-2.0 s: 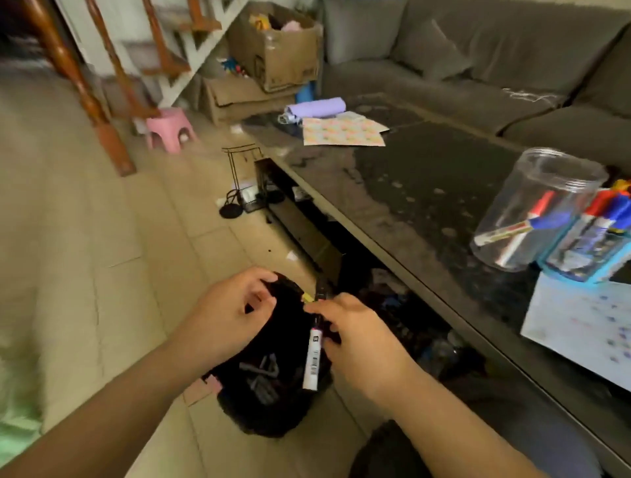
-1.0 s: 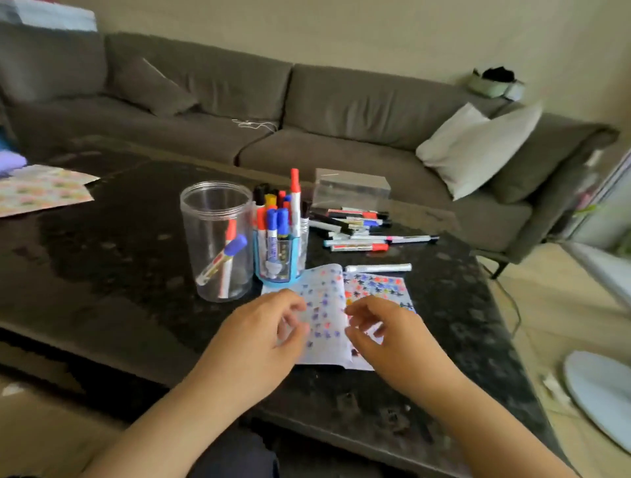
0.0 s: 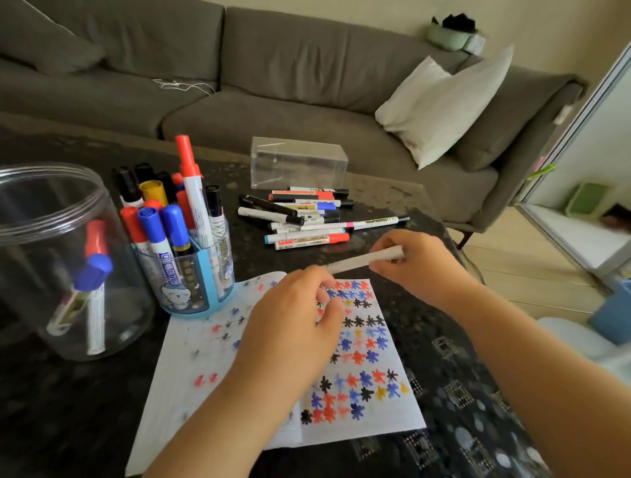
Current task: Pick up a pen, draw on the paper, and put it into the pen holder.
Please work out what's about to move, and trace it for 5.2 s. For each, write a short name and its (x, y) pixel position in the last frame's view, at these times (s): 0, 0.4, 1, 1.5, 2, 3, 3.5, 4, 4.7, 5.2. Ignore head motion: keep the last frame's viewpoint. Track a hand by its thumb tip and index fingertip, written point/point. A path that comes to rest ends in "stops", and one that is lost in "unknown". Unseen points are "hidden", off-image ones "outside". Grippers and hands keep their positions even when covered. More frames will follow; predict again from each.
all-white marker: (361, 260) (399, 405) (368, 350) (442, 441) (469, 415) (457, 404) (482, 377) (470, 378) (379, 450) hidden
left hand: (343, 289)/(344, 272) (355, 301)/(380, 309) (357, 317)/(375, 329) (364, 337)/(362, 348) (366, 387)/(359, 375) (360, 368)/(359, 354) (366, 364)/(375, 355) (400, 394)/(410, 412) (305, 428)/(327, 366) unknown
right hand: (370, 259)/(370, 254) (383, 349)/(356, 366) (363, 350)/(351, 356) (410, 385)/(395, 368) (409, 385)/(385, 404) (384, 386)/(396, 394) (446, 358)/(451, 383) (432, 353)/(470, 396) unknown

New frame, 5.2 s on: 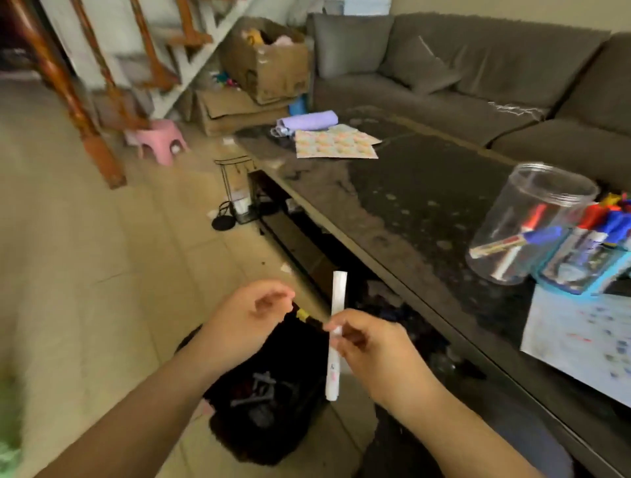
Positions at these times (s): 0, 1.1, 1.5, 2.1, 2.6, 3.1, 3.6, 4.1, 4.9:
left hand: (291, 302)/(300, 301) outside outside outside outside outside outside outside outside
right hand: (332, 340)/(319, 335) outside outside outside outside outside outside outside outside

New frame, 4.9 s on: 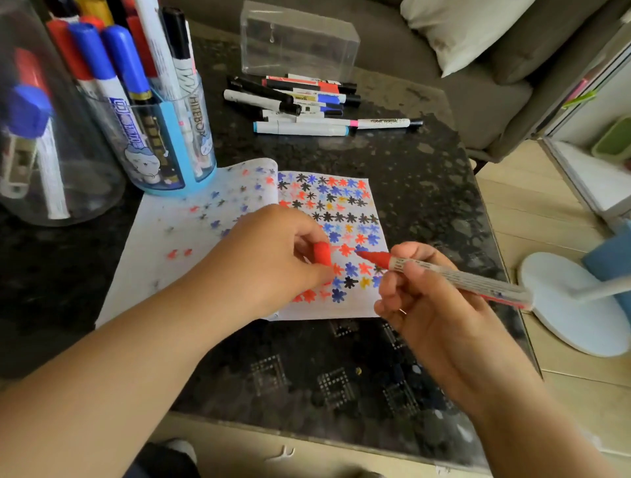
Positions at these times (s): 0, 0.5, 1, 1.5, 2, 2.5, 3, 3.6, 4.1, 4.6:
red-capped white marker: (449, 279) (438, 310) (434, 313) (428, 311) (494, 269) (441, 249) (261, 208) outside (26, 155) (26, 155)
left hand: (341, 274)/(339, 257) (339, 284)/(336, 270) (337, 284)/(334, 272) (337, 281)/(336, 268) (331, 217)/(349, 226) (329, 256)/(351, 267) (191, 142)/(194, 163) outside outside (265, 133)/(269, 129)
right hand: (398, 257)/(391, 257) (371, 289)/(378, 305) (372, 292)/(382, 311) (364, 293)/(375, 313) (441, 227)/(414, 243) (398, 212)/(425, 264) (281, 230)/(287, 249) unknown

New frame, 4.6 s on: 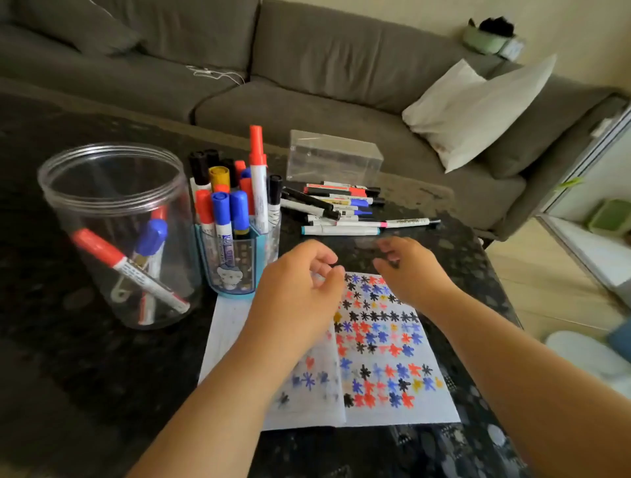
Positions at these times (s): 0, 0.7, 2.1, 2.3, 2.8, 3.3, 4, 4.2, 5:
white dual-tip marker with light blue ends: (341, 231) (351, 246) (453, 430) (491, 454) (529, 418) (512, 411) (562, 380) (536, 367) (473, 337)
left hand: (340, 263)/(343, 259) (346, 266)/(352, 262) (413, 301)/(404, 315) (422, 343)/(415, 354) (422, 366)/(413, 345) (413, 375)/(406, 353) (423, 358)/(422, 341) (441, 376)/(437, 352) (406, 344)/(424, 343)
right hand: (375, 255)/(374, 238) (369, 249)/(372, 242) (442, 376)/(416, 395) (467, 394)/(448, 381) (481, 374)/(443, 398) (446, 396)/(455, 416) (516, 349)/(504, 369) (511, 345)/(487, 372) (547, 338)/(494, 344)

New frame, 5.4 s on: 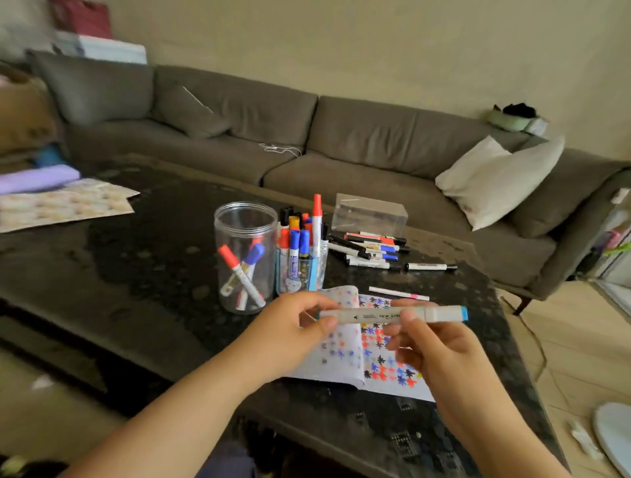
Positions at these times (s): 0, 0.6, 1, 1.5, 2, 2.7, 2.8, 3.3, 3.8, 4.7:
white dual-tip marker with light blue ends: (392, 315) outside hidden hidden hidden hidden hidden hidden hidden hidden
thin white pen with pink band: (399, 294) (399, 294) (399, 294) (399, 294) (393, 295) (438, 368) (438, 380) (414, 348) (461, 400) (476, 395)
left hand: (339, 315)/(348, 310) outside outside (354, 331)/(356, 327) (403, 310)/(402, 302) (423, 312)/(434, 322) (429, 321)/(448, 332) (417, 328)/(433, 339) (404, 335)/(406, 330) (413, 368)/(415, 366)
right hand: (405, 310)/(382, 316) outside (42, 454)/(43, 445) (379, 335)/(377, 327) (415, 293)/(413, 281) (432, 334)/(420, 340) (427, 341)/(415, 349) (415, 341)/(401, 347) (443, 357)/(430, 351) (422, 372)/(438, 387)

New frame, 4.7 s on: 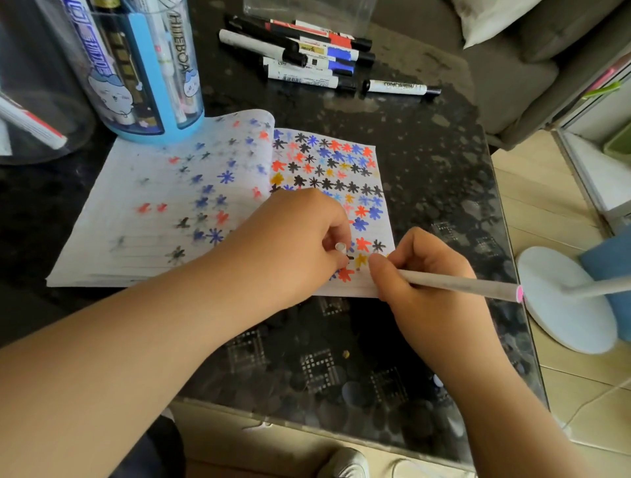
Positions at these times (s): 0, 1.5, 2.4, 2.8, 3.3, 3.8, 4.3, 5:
thin white pen with pink band: (444, 282) (532, 226) (491, 220) hidden hidden hidden hidden hidden
black-capped white marker: (311, 79) (311, 79) (311, 79) (311, 79) (311, 79) (311, 79) (311, 79) (320, 94)
left hand: (356, 251)/(360, 248) (374, 213)/(388, 200) (331, 86)/(347, 15) unknown
right hand: (370, 256)/(392, 279) (487, 173)/(497, 226) (440, 201)/(389, 206) unknown

